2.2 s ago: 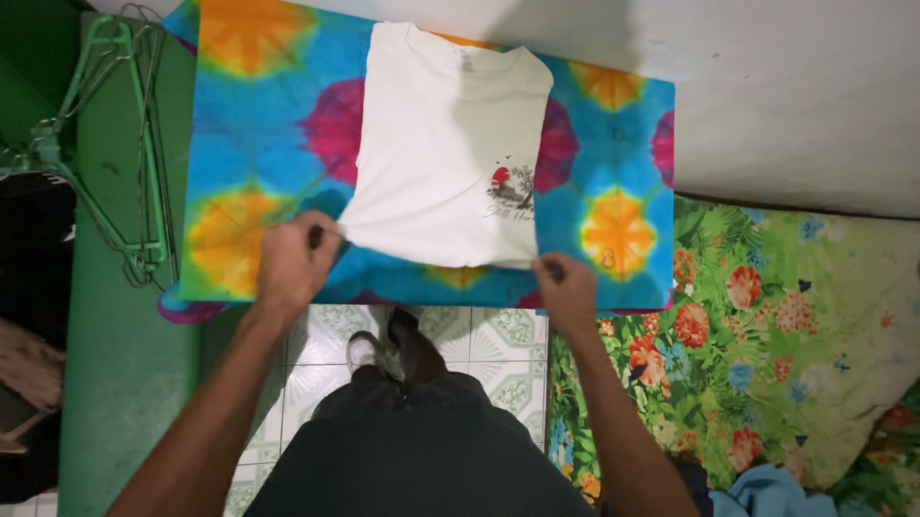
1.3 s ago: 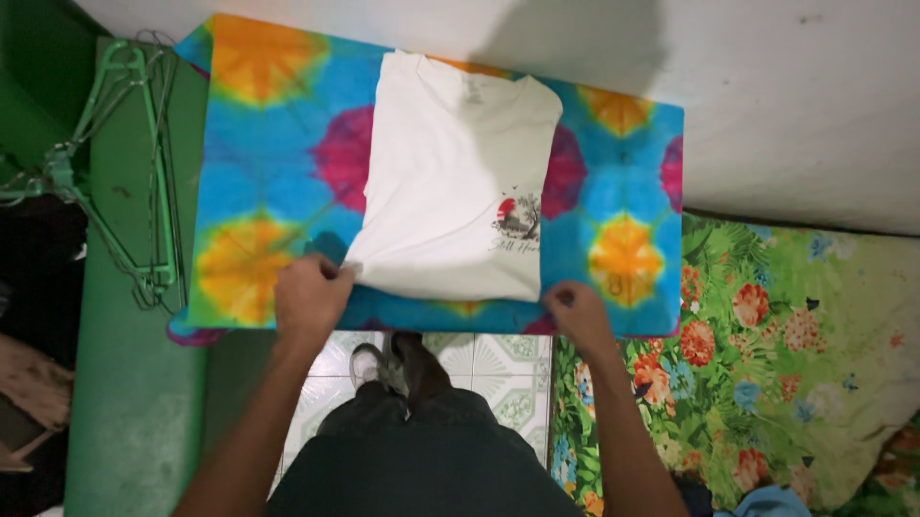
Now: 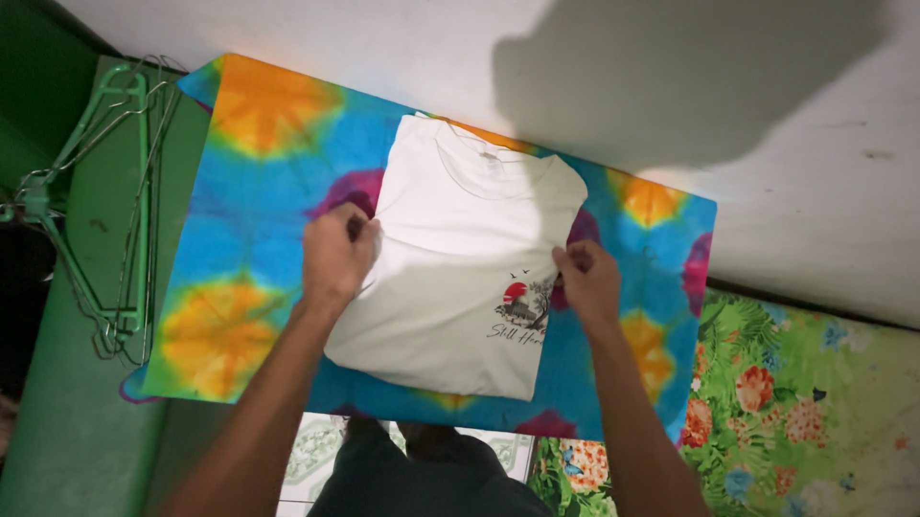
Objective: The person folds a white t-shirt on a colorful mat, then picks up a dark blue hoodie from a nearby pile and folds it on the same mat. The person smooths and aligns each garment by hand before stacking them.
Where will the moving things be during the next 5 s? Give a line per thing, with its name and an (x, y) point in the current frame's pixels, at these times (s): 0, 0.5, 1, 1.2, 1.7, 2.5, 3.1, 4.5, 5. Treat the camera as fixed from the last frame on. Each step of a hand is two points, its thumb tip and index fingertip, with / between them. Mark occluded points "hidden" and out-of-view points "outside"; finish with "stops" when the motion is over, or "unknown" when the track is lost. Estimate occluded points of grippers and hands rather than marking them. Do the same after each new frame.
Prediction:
white t-shirt with red sun print: (463, 261) (452, 274) (456, 290) (460, 293) (593, 271) (747, 502) outside (622, 467) (622, 467)
left hand: (375, 223)/(365, 225) (423, 154)/(401, 162) (428, 214)/(404, 207) (431, 215)/(436, 219) (597, 344)/(612, 312) outside outside outside outside/(888, 516)
right hand: (556, 250)/(563, 256) (549, 193)/(556, 199) (528, 229)/(537, 228) (537, 232)/(533, 223) (798, 412)/(756, 358) outside outside outside outside

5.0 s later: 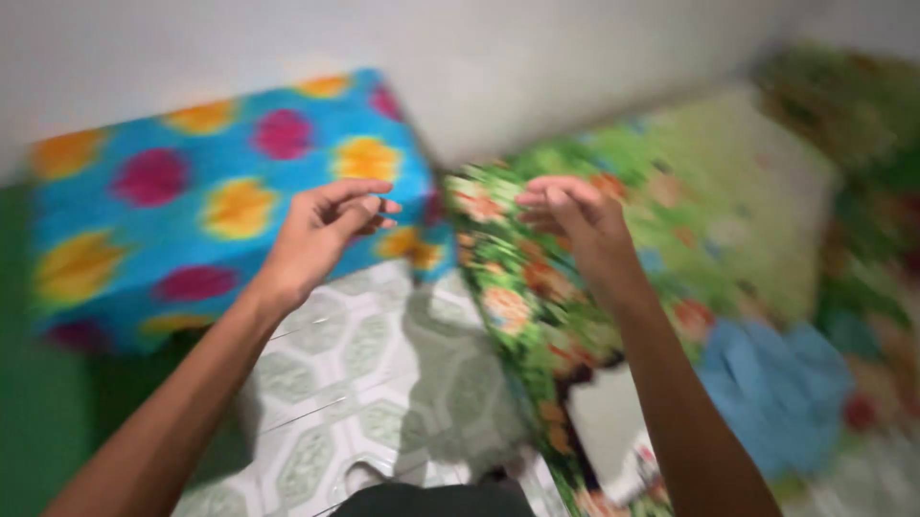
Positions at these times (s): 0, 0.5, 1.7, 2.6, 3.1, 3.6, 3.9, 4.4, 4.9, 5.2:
left hand: (371, 200)/(387, 189) outside outside outside outside outside outside outside outside outside
right hand: (557, 192)/(533, 190) (150, 178)/(137, 193) (15, 424)/(15, 427) outside outside (11, 300)/(18, 302) outside outside outside outside

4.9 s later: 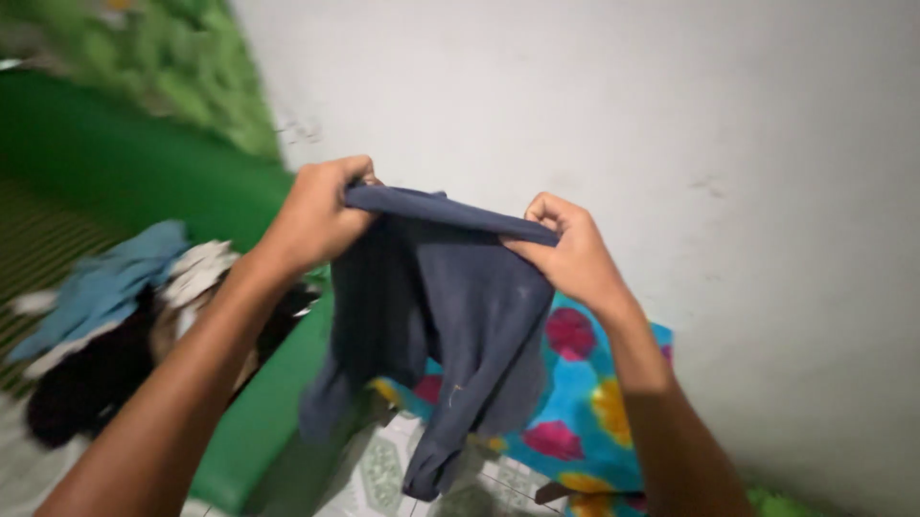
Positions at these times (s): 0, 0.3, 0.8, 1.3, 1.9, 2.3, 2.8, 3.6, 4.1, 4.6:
navy t-shirt with trumpeter print: (443, 309) (527, 303) (595, 298) (580, 340) (613, 343) (612, 309) (557, 307) (523, 326) (539, 284) (542, 296)
left hand: (375, 204)/(368, 196) (481, 223)/(464, 176) (523, 145)/(525, 162) (591, 264)/(594, 279) (564, 330)/(568, 309) (492, 243)/(489, 244) (465, 254)/(449, 242) (551, 286)/(575, 270) (489, 222)/(496, 226) (442, 204)/(456, 187)
right hand: (510, 239)/(530, 237) (656, 235)/(682, 250) (761, 294)/(772, 295) (747, 255)/(715, 274) (781, 260)/(743, 257) (765, 333)/(782, 308) (835, 308)/(827, 290) (570, 282)/(555, 235) (592, 262)/(591, 247) (673, 311)/(680, 307)

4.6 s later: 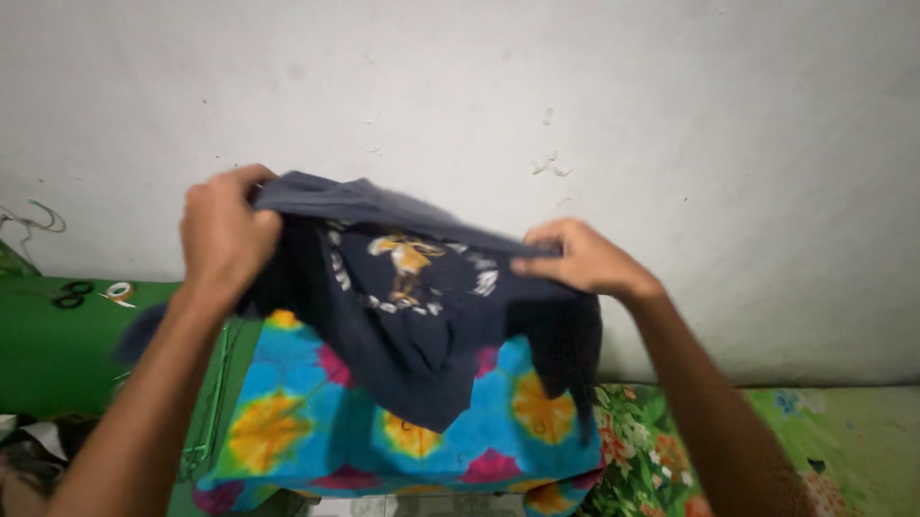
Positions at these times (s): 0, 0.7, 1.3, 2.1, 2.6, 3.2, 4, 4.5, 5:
navy t-shirt with trumpeter print: (417, 294) (447, 283) (393, 388) (406, 323) (395, 339) (394, 393) (445, 250) (408, 346) (402, 337)
left hand: (261, 209)/(271, 182) (365, 273)/(374, 276) (257, 414)/(255, 415) (237, 315)/(249, 325) (228, 341)/(237, 350) (257, 417)/(242, 437) (254, 258)/(255, 233) (283, 425)/(262, 422) (256, 403)/(260, 420)
right hand: (524, 260)/(527, 255) (565, 119)/(562, 107) (443, 358)/(448, 337) (570, 335)/(561, 339) (596, 343)/(585, 349) (618, 356)/(609, 367) (704, 224)/(672, 220) (557, 386)/(552, 385) (580, 360)/(578, 370)

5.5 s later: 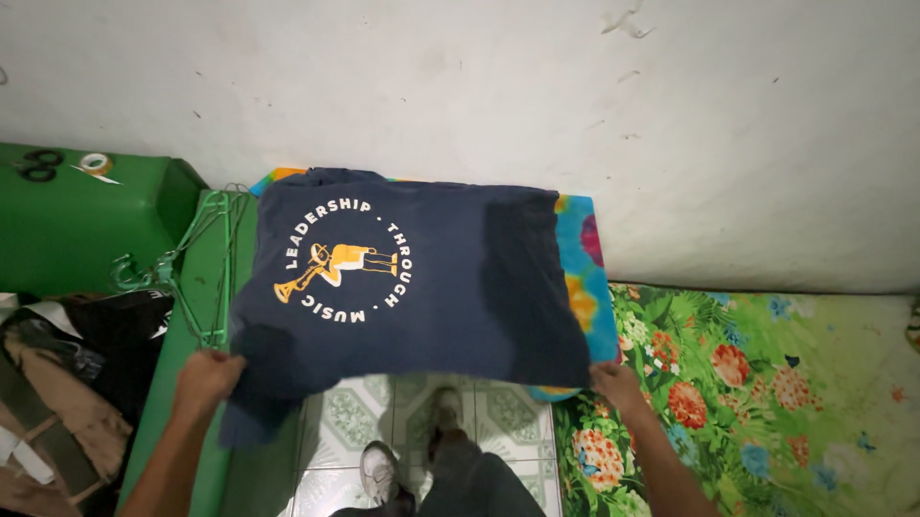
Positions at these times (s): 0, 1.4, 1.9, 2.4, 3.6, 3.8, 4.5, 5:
navy t-shirt with trumpeter print: (414, 284) (400, 263) (401, 236) (413, 230) (485, 117) (460, 148) (435, 220) (423, 166)
left hand: (243, 361)/(230, 370) (288, 140)/(282, 134) (299, 249)/(281, 213) (272, 288)/(268, 312) (281, 55)/(279, 23) (264, 128)/(269, 104) (281, 159)/(301, 169) (257, 167)/(273, 160)
right hand: (587, 362)/(585, 363) (596, 209)/(597, 210) (537, 266)/(559, 253) (564, 317)/(566, 322) (776, 156)/(756, 134) (707, 224)/(689, 205) (602, 226)/(603, 219) (619, 231)/(609, 216)

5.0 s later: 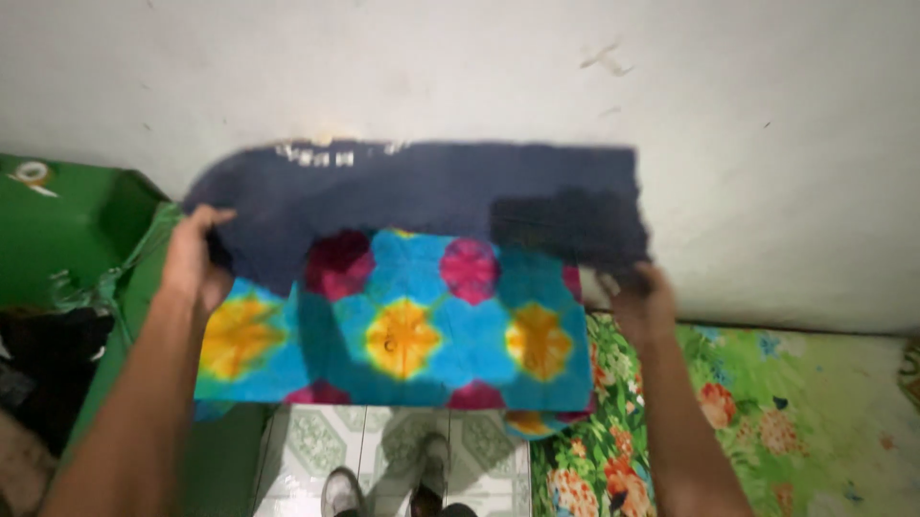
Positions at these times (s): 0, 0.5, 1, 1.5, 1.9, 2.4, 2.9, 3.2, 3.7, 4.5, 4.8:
navy t-shirt with trumpeter print: (424, 198) (407, 271) (417, 290) (408, 287) (431, 293) (439, 269) (433, 269) (437, 265) (430, 265) (435, 274) (435, 282)
left hand: (229, 210)/(247, 196) (258, 323)/(259, 329) (248, 376)/(241, 376) (228, 383)/(225, 375) (255, 370)/(242, 349) (280, 255)/(294, 251) (282, 295)/(262, 281) (272, 284)/(257, 277) (253, 289)/(247, 294) (270, 297)/(247, 285) (309, 289)/(291, 271)
right hand: (641, 265)/(628, 245) (580, 346)/(578, 348) (594, 375)/(596, 378) (586, 371)/(590, 371) (605, 384)/(596, 380) (598, 368)/(596, 369) (586, 365)/(588, 365) (595, 344)/(596, 350) (587, 347)/(580, 348) (590, 356)/(588, 363) (590, 360)/(588, 359)

